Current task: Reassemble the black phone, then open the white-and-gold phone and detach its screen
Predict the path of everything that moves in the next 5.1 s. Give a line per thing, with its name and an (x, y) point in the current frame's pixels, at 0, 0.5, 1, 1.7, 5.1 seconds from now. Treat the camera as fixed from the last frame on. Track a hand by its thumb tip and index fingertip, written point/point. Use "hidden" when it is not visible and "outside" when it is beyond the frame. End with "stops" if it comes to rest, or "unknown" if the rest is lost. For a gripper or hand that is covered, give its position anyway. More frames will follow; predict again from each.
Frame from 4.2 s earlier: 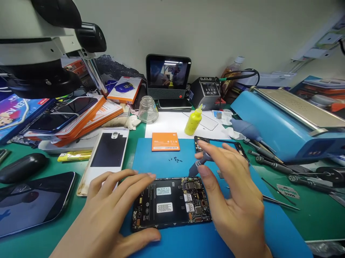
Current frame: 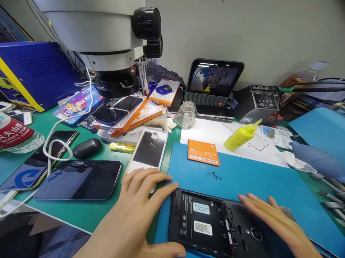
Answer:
black phone body: (216, 225) (205, 227) (211, 232) (224, 224) outside
black phone rear frame: (229, 226) (214, 230) (218, 233) (226, 224) outside
left hand: (178, 240)/(175, 184) (168, 225)/(173, 190) (187, 253)/(207, 205) (189, 234)/(218, 219) (238, 253)/(218, 236)

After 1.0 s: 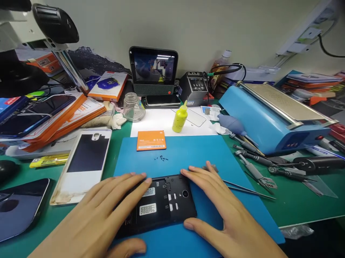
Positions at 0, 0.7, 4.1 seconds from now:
black phone body: (156, 204) (164, 193) (167, 232)
black phone rear frame: (164, 202) (170, 193) (169, 235)
left hand: (140, 231)/(151, 183) (136, 215)/(158, 191) (131, 216)/(131, 208)
right hand: (185, 215)/(183, 171) (190, 205)/(185, 170) (211, 229)/(187, 210)

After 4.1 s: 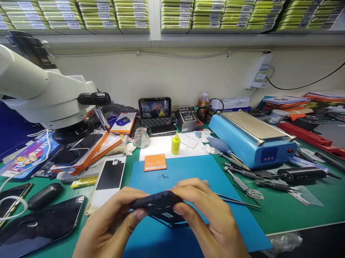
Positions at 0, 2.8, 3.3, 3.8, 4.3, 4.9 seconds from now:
black phone body: (161, 208) (163, 208) (169, 218) (150, 222) (146, 220) (147, 216)
left hand: (142, 202)/(142, 203) (129, 198)/(138, 203) (161, 227)/(158, 211) (130, 226)/(126, 221) (132, 237)/(132, 214) (136, 216)/(136, 215)
right hand: (180, 200)/(168, 192) (197, 215)/(193, 189) (184, 224)/(171, 210) (167, 231)/(163, 201) (166, 218)/(161, 214) (164, 217)/(161, 214)

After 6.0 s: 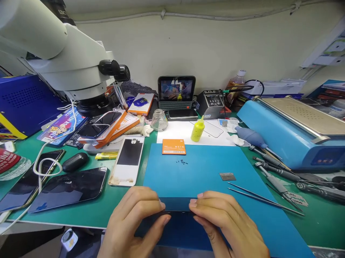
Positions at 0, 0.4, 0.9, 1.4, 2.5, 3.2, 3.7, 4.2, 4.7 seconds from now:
black phone body: (176, 206) (184, 204) (187, 202) (183, 199) (185, 200) (186, 198) (182, 197) (173, 197) (169, 195)
black phone rear frame: hidden hidden hidden (189, 199) (191, 199) (193, 197) (189, 196) (177, 204) (173, 202)
gray precision screwdriver: (277, 183) (277, 183) (277, 183) (277, 183) (271, 179) (206, 161) (193, 160) (186, 176) (184, 178)
left hand: (161, 209)/(165, 209) (171, 206)/(175, 207) (168, 202)/(173, 204) (172, 180)/(171, 182) (166, 220)/(170, 190) (174, 215)/(171, 189) (164, 198)/(170, 182) (163, 196)/(171, 186) (160, 189)/(171, 185)
right hand: (200, 212)/(191, 210) (195, 219)/(190, 203) (209, 207)/(201, 199) (223, 190)/(213, 173) (279, 179)/(276, 179) (207, 161)/(206, 150) (194, 160)/(192, 151) (188, 165)/(195, 153) (187, 170)/(192, 156)

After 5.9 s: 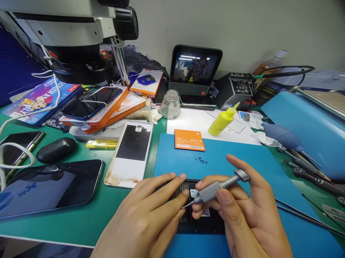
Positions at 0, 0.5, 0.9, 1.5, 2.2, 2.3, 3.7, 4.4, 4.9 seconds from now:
black phone body: (194, 211) (206, 207) (201, 207) (197, 207) (201, 208) (201, 208) (202, 209) (206, 207) (206, 208)
black phone rear frame: (201, 223) (216, 208) (210, 207) (207, 206) (213, 207) (213, 207) (213, 209) (217, 208) (216, 209)
gray precision screwdriver: (216, 189) (262, 183) (222, 173) (215, 171) (207, 167) (207, 169) (211, 170) (247, 168) (244, 169)
tiny black screw: (183, 208) (207, 184) hidden hidden hidden hidden hidden hidden hidden
left hand: (180, 203)/(194, 194) (181, 203)/(189, 194) (174, 203)/(187, 191) (174, 203)/(186, 192) (173, 204)/(187, 193) (173, 203)/(187, 193) (171, 202)/(186, 193) stops
right hand: (225, 184)/(224, 157) (252, 173)/(287, 149) (213, 174)/(232, 150) (207, 178)/(224, 146) (216, 171)/(208, 145) (215, 171)/(207, 149) (211, 172)/(209, 149) (237, 167)/(248, 152) (239, 168)/(245, 153)

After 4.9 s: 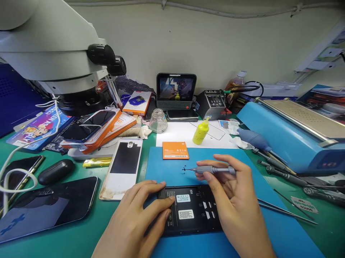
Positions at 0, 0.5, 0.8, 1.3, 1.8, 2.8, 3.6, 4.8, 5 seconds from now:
black phone body: (189, 209) (184, 210) (183, 210) (181, 210) (181, 211) (183, 207) (185, 207) stops
black phone rear frame: (197, 209) (194, 220) (192, 219) (191, 220) (190, 219) (192, 206) stops
gray precision screwdriver: (211, 170) (193, 186) (191, 187) (190, 188) (190, 188) (205, 173) (195, 174) (192, 173) (193, 175)
tiny black screw: hidden (168, 208) (166, 207) (165, 207) (165, 208) (183, 181) hidden hidden hidden
left hand: (159, 207)/(172, 197) (168, 212)/(173, 201) (164, 203)/(174, 199) stops
right hand: (208, 169)/(212, 157) (192, 177)/(197, 158) (191, 182)/(194, 160) (193, 183)/(194, 160) (193, 183)/(197, 160) (199, 176)/(209, 154) (202, 180)/(199, 153) (201, 176)/(193, 156) (201, 176)/(192, 158)

